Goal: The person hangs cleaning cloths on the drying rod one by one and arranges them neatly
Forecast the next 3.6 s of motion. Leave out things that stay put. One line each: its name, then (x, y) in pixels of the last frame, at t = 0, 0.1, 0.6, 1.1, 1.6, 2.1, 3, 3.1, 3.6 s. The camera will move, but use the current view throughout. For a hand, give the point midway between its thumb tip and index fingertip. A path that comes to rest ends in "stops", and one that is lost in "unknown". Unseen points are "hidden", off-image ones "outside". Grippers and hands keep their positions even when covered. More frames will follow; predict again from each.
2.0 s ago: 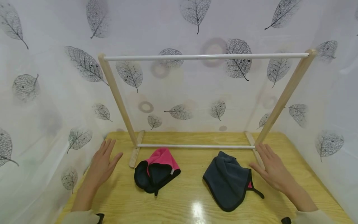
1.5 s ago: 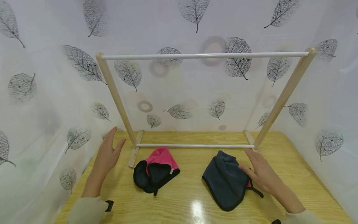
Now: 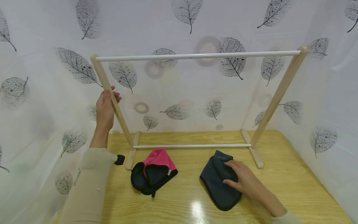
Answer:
dark gray and pink cleaning cloth: (223, 179) (223, 179) (223, 179) (223, 178) (222, 172) (220, 170) (232, 162) (229, 158) (234, 138)
right hand: (224, 173) (223, 175) (216, 188) (216, 201) (217, 193) (220, 170) (233, 136) (235, 130) (243, 105)

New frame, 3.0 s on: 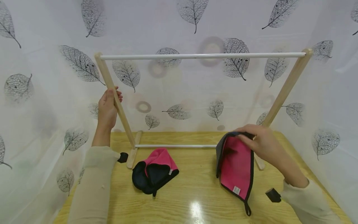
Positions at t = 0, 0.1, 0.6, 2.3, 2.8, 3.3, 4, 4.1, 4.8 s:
dark gray and pink cleaning cloth: (235, 162) (232, 159) (237, 139) (255, 77) (245, 76) (240, 82) stops
right hand: (236, 136) (238, 130) (247, 106) (279, 16) (261, 21) (250, 31) (244, 36) (244, 37) (239, 49)

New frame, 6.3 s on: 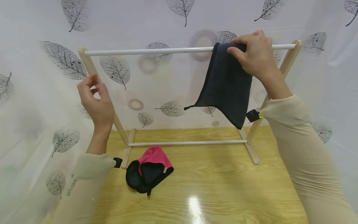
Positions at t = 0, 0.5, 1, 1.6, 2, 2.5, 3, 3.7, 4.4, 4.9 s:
dark gray and pink cleaning cloth: (227, 81) (226, 81) (227, 80) (227, 80) (225, 83) (215, 78) (206, 70) (201, 61) (202, 70) (206, 73)
left hand: (99, 79) (147, 82) (185, 95) (200, 103) (191, 98) (178, 77) (169, 44) (160, 24) (163, 34) (170, 50)
right hand: (230, 44) (230, 44) (230, 44) (231, 44) (231, 44) (232, 42) (233, 40) (237, 42) stops

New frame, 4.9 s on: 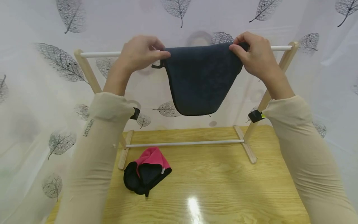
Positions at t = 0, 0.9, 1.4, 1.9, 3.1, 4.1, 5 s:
right hand: (233, 44) (238, 45) (241, 49) (239, 50) (227, 58) (233, 52) (231, 51)

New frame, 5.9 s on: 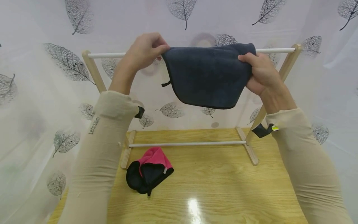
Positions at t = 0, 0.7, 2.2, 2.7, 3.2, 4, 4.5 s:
dark gray and pink cleaning cloth: (209, 72) (214, 68) (221, 71) (218, 70) (216, 71) stops
right hand: (236, 52) (262, 43) unknown

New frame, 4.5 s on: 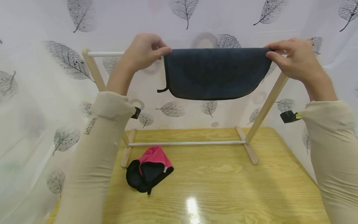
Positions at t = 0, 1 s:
dark gray and pink cleaning cloth: (216, 71) (205, 70)
left hand: (169, 53) (157, 53)

